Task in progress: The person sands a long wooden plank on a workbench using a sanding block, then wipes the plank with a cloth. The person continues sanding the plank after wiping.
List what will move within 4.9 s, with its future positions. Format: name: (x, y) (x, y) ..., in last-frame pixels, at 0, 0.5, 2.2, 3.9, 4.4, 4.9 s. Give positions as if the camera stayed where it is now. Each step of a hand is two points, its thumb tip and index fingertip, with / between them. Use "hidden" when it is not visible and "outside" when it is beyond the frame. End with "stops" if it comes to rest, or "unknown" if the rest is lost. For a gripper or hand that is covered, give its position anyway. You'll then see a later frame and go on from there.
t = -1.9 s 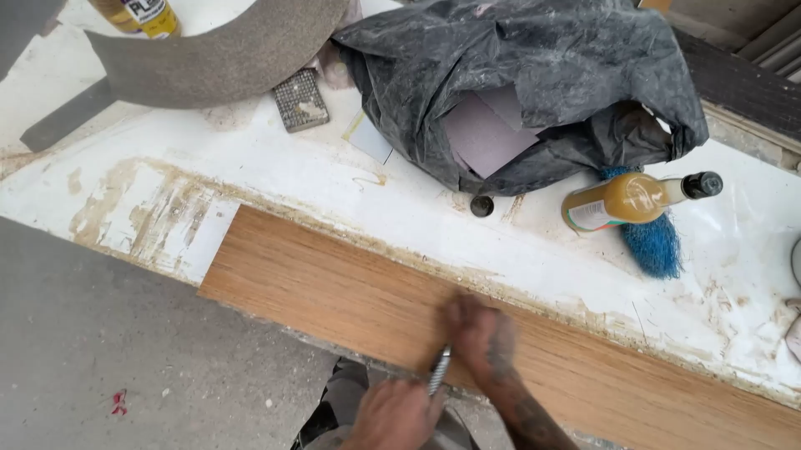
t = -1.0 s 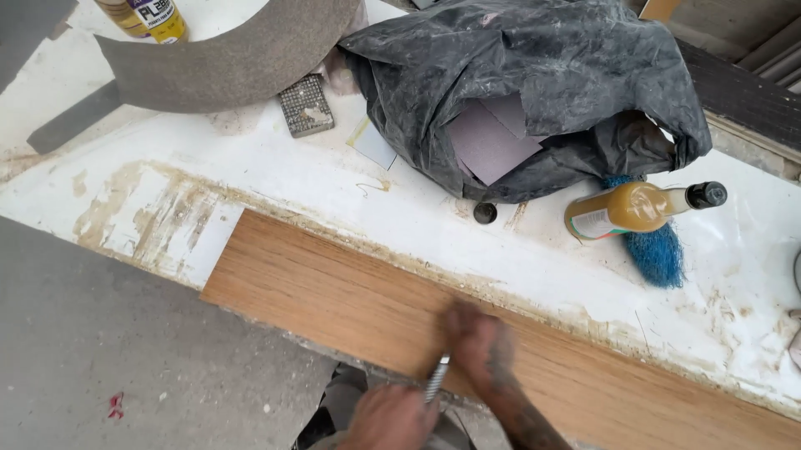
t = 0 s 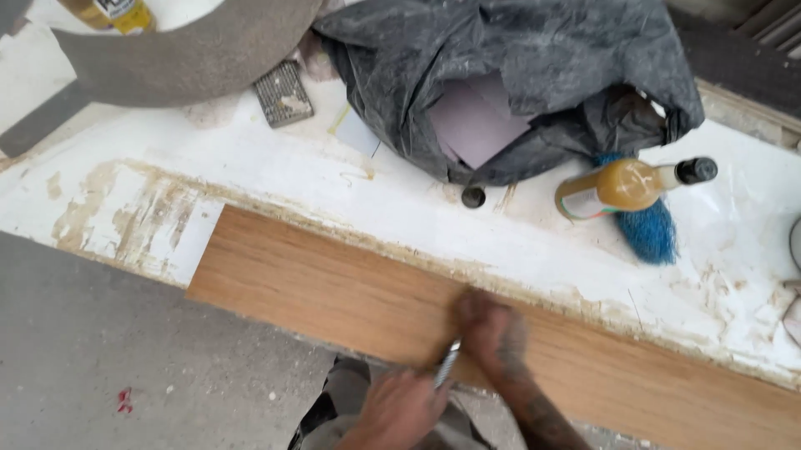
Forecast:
silver and black utility knife: (447, 364) (461, 372) (459, 382) (461, 374) (516, 392) (461, 366)
left hand: (449, 385)/(430, 395) (466, 394)/(445, 401) (469, 407)/(445, 418) (470, 403)/(445, 425) (515, 414)/(487, 424) (464, 392)/(441, 406)
right hand: (467, 301)/(467, 305) (479, 306)/(475, 315) (490, 324)/(478, 325) (487, 324)/(480, 324) (539, 329)/(534, 342) (495, 311)/(486, 317)

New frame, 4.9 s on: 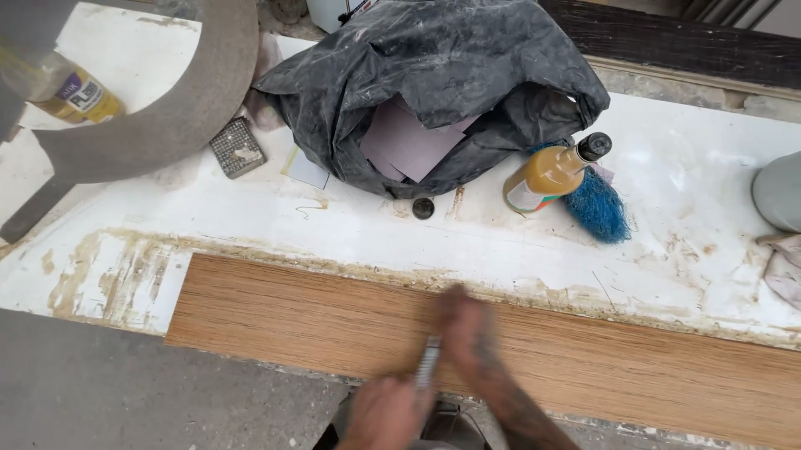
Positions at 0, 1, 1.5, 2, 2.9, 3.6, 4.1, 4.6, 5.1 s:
silver and black utility knife: (428, 363) (402, 373) (413, 368) (422, 374) (379, 366) (691, 442) (584, 415) (485, 390) (369, 388)
left hand: (432, 387)/(414, 405) (402, 400)/(386, 417) (403, 390)/(387, 412) (413, 396)/(393, 414) (384, 393)/(364, 408) (537, 387)/(527, 353) (572, 381)/(561, 343) (271, 295)/(268, 266) (258, 334)/(270, 302)
right hand: (455, 305)/(448, 311) (415, 322)/(420, 335) (433, 303)/(431, 321) (437, 311)/(438, 319) (402, 313)/(393, 324) (741, 402)/(722, 408) unknown

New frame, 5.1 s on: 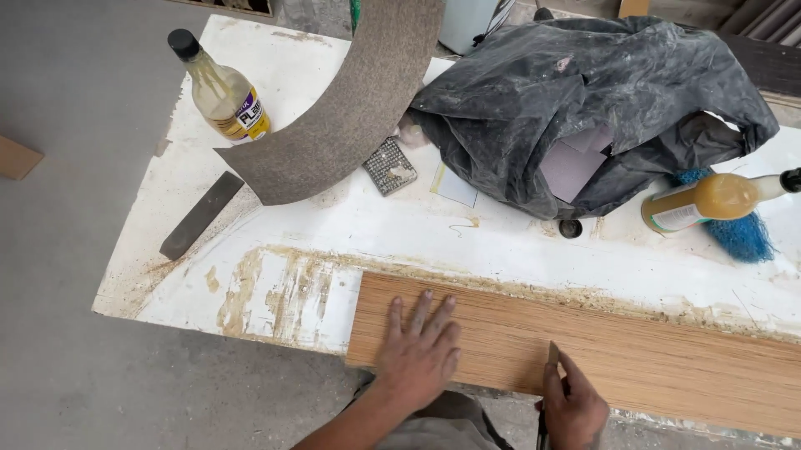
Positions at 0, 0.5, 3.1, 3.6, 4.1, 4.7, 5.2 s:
silver and black utility knife: (547, 402) (553, 386) (492, 370) (476, 371) (418, 372) (451, 380) (459, 381)
left hand: (458, 351)/(452, 319) (340, 331)/(329, 307) unknown
right hand: (552, 364)/(558, 350) (565, 328)/(564, 325) (506, 312)/(512, 300) (502, 316)/(512, 299) (438, 315)/(440, 290) (477, 347)/(463, 321) (488, 335)/(488, 310)

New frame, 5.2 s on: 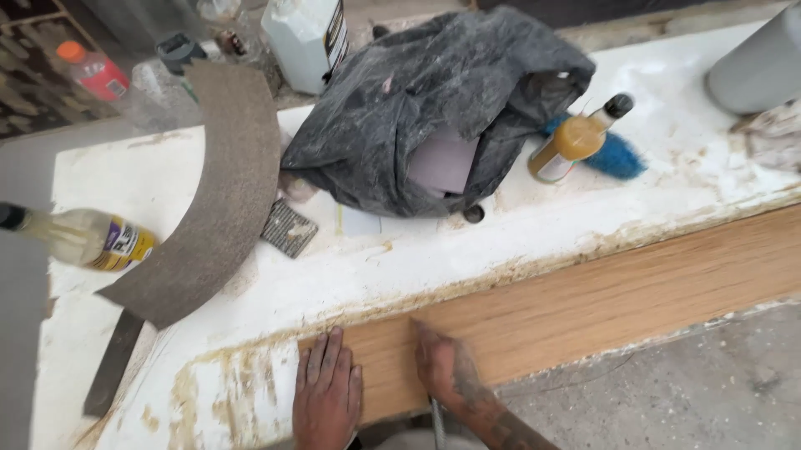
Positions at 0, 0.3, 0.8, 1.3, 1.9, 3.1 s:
silver and black utility knife: (433, 400) (553, 357) (547, 363) (494, 380) (521, 362) (789, 366)
left hand: (358, 372)/(348, 349) (359, 371)/(350, 347) (362, 371)/(351, 348) (361, 373)/(351, 350) (362, 369)/(352, 349) (568, 316)/(551, 293)
right hand: (443, 343)/(435, 320) (545, 301)/(546, 286) (535, 298)/(531, 281) (496, 319)/(486, 293) (525, 319)/(499, 300) (783, 329)/(771, 321)

